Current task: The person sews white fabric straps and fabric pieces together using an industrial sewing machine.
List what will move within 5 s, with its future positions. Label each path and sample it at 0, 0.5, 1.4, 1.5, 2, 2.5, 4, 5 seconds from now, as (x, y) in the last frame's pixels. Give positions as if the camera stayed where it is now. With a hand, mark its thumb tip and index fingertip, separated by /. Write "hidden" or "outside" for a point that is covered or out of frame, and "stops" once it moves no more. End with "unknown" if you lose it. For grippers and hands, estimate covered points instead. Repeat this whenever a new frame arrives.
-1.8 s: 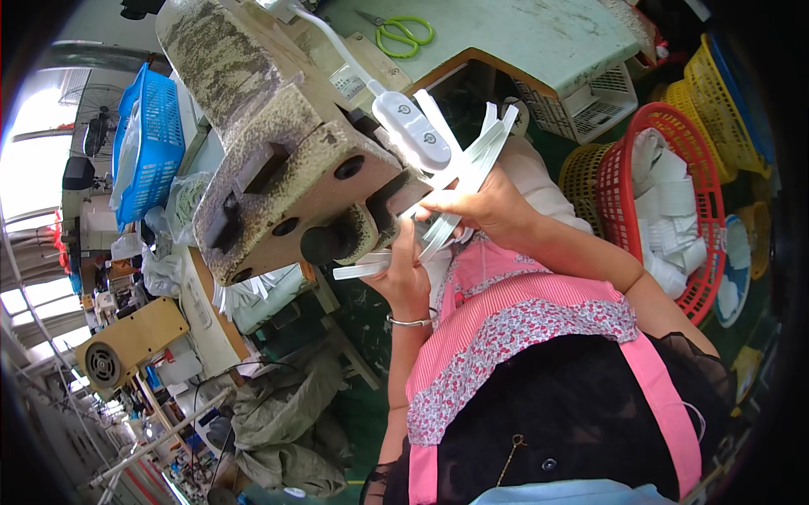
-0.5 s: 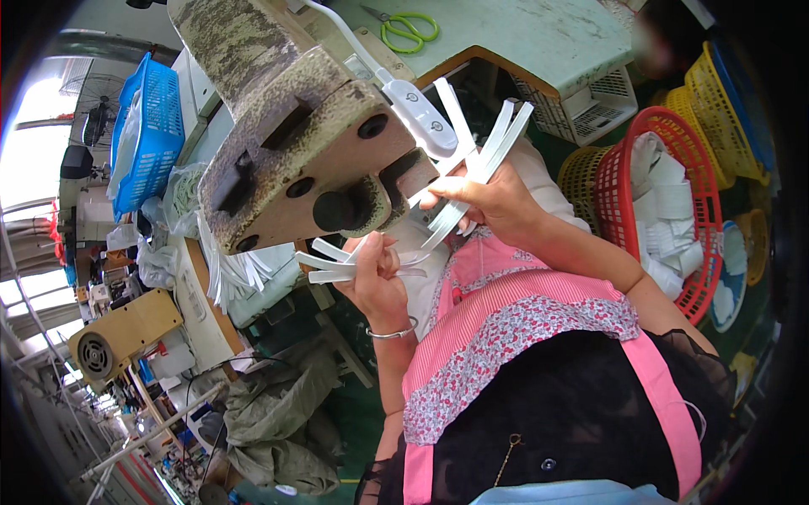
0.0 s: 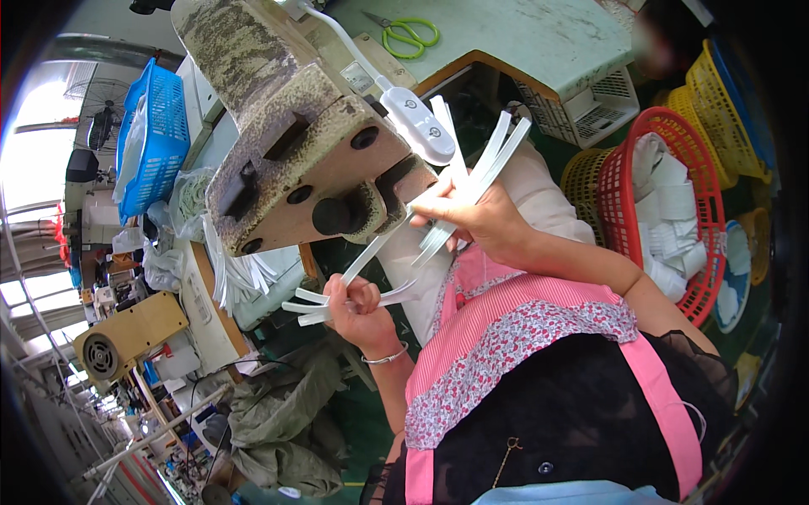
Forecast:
small bunch of white straps: (339, 306) (346, 316) (389, 268) (348, 280) (380, 256) (375, 257) (366, 262) (350, 281)
handful of white straps: (470, 184) (451, 201) (474, 211) (495, 183) (480, 182) (475, 173) (454, 171) (469, 167)
left hand: (334, 282)/(349, 282) (296, 310)/(319, 298) (362, 256)/(389, 256) (294, 284)/(333, 287) (421, 223)/(413, 215) (407, 218)/(405, 213) (397, 220)/(390, 228) (359, 248)/(357, 263)
right hand: (424, 204)/(426, 206) (409, 222)/(414, 223) (445, 233)/(450, 236) (462, 196)/(463, 202) (446, 203)/(447, 197) (442, 201)/(439, 194) (427, 204)/(422, 208) (447, 183)/(442, 182)

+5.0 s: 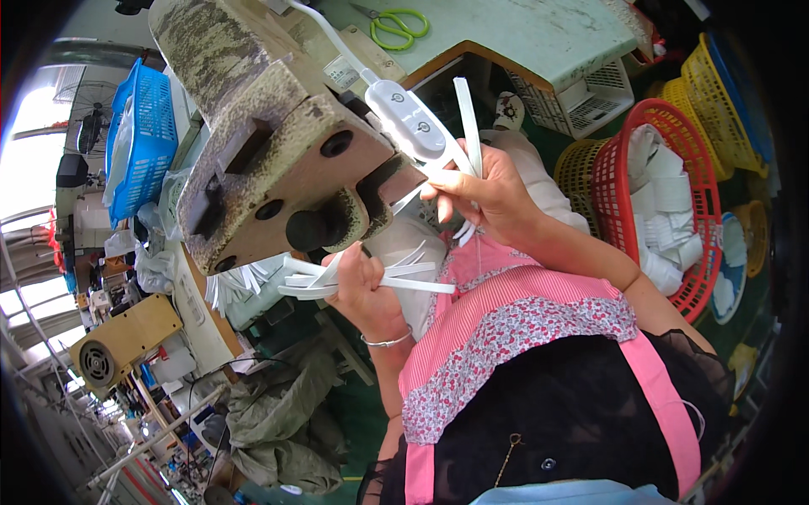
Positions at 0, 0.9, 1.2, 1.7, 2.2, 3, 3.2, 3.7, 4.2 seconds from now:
small bunch of white straps: (341, 280) (333, 307) (386, 281) (379, 258) (376, 255) (363, 257) (361, 256) (358, 262) (338, 284)
handful of white straps: (463, 162) (444, 186) (469, 190) (484, 181) (483, 172) (483, 190) (482, 188) (457, 142) (448, 153)
left hand: (350, 245)/(349, 262) (281, 306)/(315, 310) (427, 253)/(423, 251) (411, 227)/(412, 222) (404, 211)/(404, 213) (397, 211)/(394, 215) (397, 212)/(393, 216) (398, 211)/(388, 214) (360, 245)/(361, 251)
right hand: (440, 178)/(435, 177) (413, 210)/(417, 213) (456, 144)/(440, 160) (447, 208)/(446, 207) (448, 189)/(447, 188) (447, 201)/(444, 199) (443, 201)/(440, 200) (440, 175)/(432, 183) (420, 194)/(413, 190)

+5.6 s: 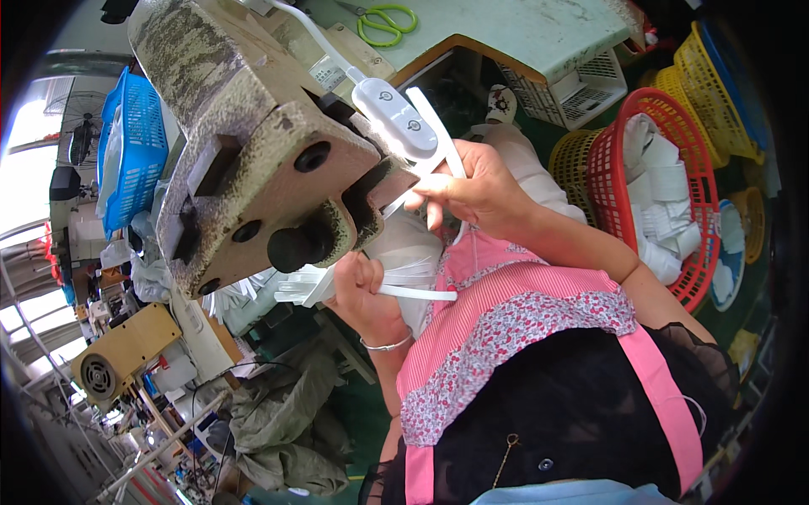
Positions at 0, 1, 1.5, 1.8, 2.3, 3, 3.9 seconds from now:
small bunch of white straps: (329, 285) (332, 320) (338, 320) (343, 267) (335, 279) (379, 259) (364, 261)
handful of white straps: (445, 149) (436, 180) (456, 167) (471, 142) (446, 143) (469, 165) (476, 191)
left hand: (345, 249)/(352, 254) (323, 293)/(328, 304) (349, 286)/(353, 298) (382, 230)/(374, 236) (350, 239)/(355, 249) (420, 250)/(413, 234) (392, 213)/(393, 219)
right hand: (425, 184)/(419, 182) (400, 214)/(404, 214) (426, 202)/(425, 204) (442, 187)/(442, 185) (411, 200)/(411, 205) (475, 105)/(447, 124) (449, 203)/(452, 202)

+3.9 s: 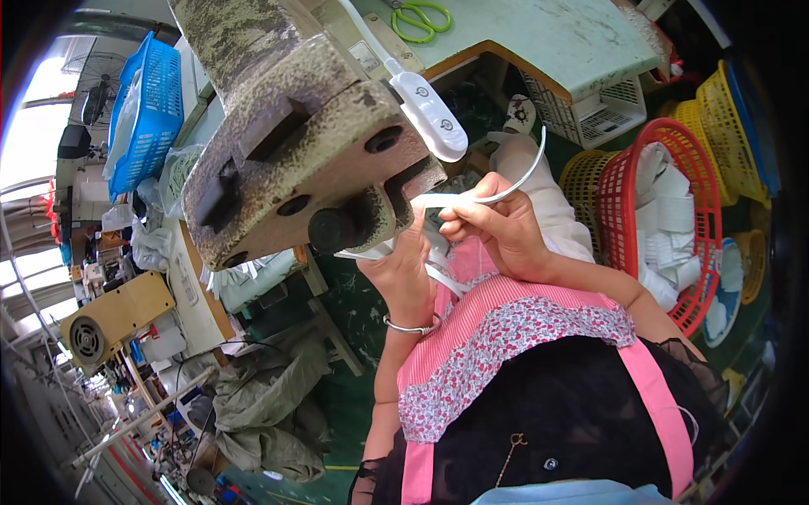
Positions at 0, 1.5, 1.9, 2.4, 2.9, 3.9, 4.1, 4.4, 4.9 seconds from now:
small bunch of white straps: (377, 251) (368, 251) (353, 262) (338, 275) (360, 242) (341, 271) (334, 283) (327, 299) (325, 317)
handful of white straps: (496, 197) (490, 185) (459, 164) (443, 178) (455, 165) (419, 195) (407, 209) (368, 237) (367, 255)
left hand: (410, 207)/(410, 213) (405, 205)/(394, 209) (391, 215)/(388, 224) (338, 255)/(343, 244) (405, 207)/(398, 205) (359, 235)/(366, 243) (343, 246)/(355, 249) (330, 265)/(343, 266) (329, 287)/(338, 291)
right hand: (468, 205)/(471, 205) (462, 198)/(465, 197) (442, 188)/(431, 189) (428, 196)/(420, 197) (429, 197)/(424, 196) (441, 185)/(432, 183) (439, 188)/(434, 187) (422, 206)/(419, 206) (416, 228)/(418, 228)

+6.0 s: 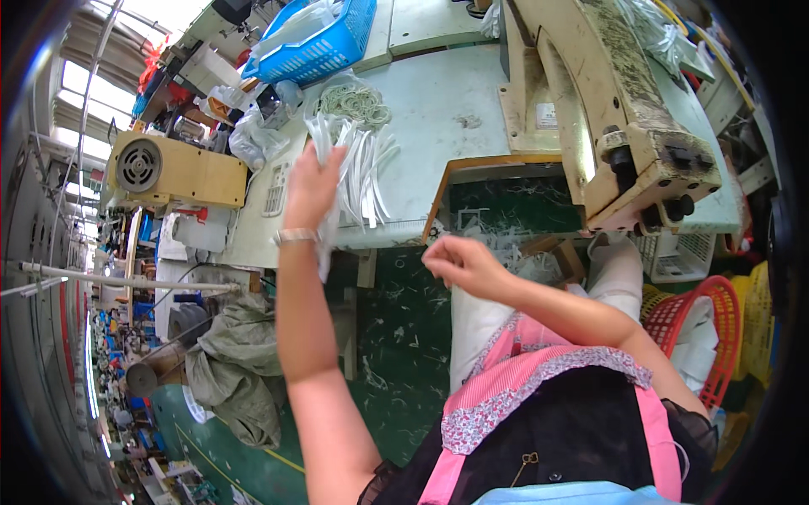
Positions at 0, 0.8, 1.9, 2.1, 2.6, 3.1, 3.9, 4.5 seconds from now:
large bundle of white straps: (359, 172) (341, 179) (316, 302) (325, 302) (326, 284) (346, 282) (418, 375) (417, 339)
rubber band: hidden hidden hidden (353, 102) (330, 88) (370, 251) (421, 349) (467, 279)
left hand: (346, 152)/(337, 160) (362, 175)/(326, 170) (313, 294)/(314, 276) (328, 301)/(326, 280) (339, 280)/(335, 257) (375, 277)/(357, 247) (491, 359)/(494, 327) (451, 316)/(440, 298)
right hand: (430, 263)/(431, 258) (356, 188)/(350, 185) (354, 113)/(355, 112) (351, 104)/(357, 100) (329, 82)/(331, 79) (377, 261)/(378, 257) (479, 417)/(420, 357) (457, 334)/(445, 261)

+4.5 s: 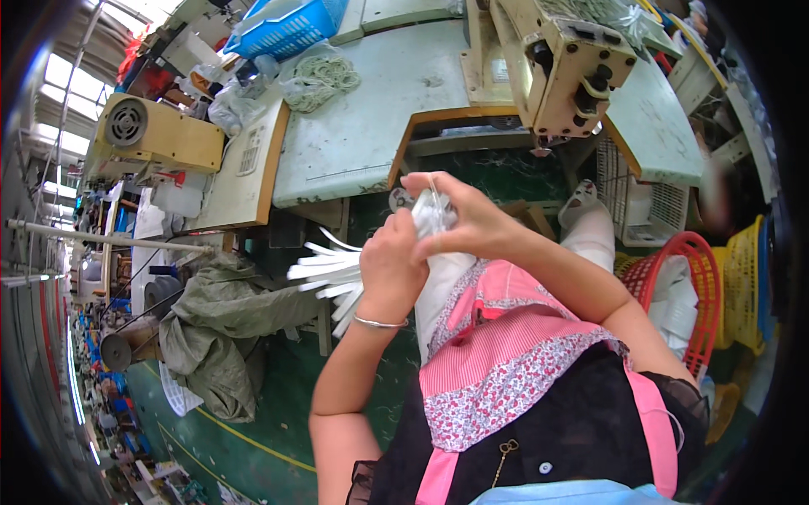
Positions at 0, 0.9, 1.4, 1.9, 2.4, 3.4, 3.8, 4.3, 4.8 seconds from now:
large bundle of white straps: (386, 250) (386, 242) (390, 246) (387, 237) (290, 215) (216, 189) (216, 178) stops
rubber band: (434, 196) (367, 215) (369, 220) (367, 215) (265, 192) hidden hidden hidden hidden
pair of white straps: hidden (406, 230) (408, 243) (410, 231) (412, 211) (463, 187) (386, 161) (249, 107) hidden
left hand: (421, 246)/(409, 226) (396, 225)/(392, 213) (401, 238)/(393, 217) (399, 235)/(391, 215) (293, 197)/(287, 185) (226, 176)/(220, 169) (262, 151)/(266, 154) (260, 119)/(261, 121) (277, 125)/(266, 117)
right hand: (426, 248)/(412, 183) (416, 241)/(423, 232) (418, 247)/(417, 247) (422, 232)/(423, 229) (438, 234)/(445, 257) (469, 215)/(458, 215) (404, 182)/(392, 185) (406, 247)/(407, 245) (522, 256)/(526, 256)

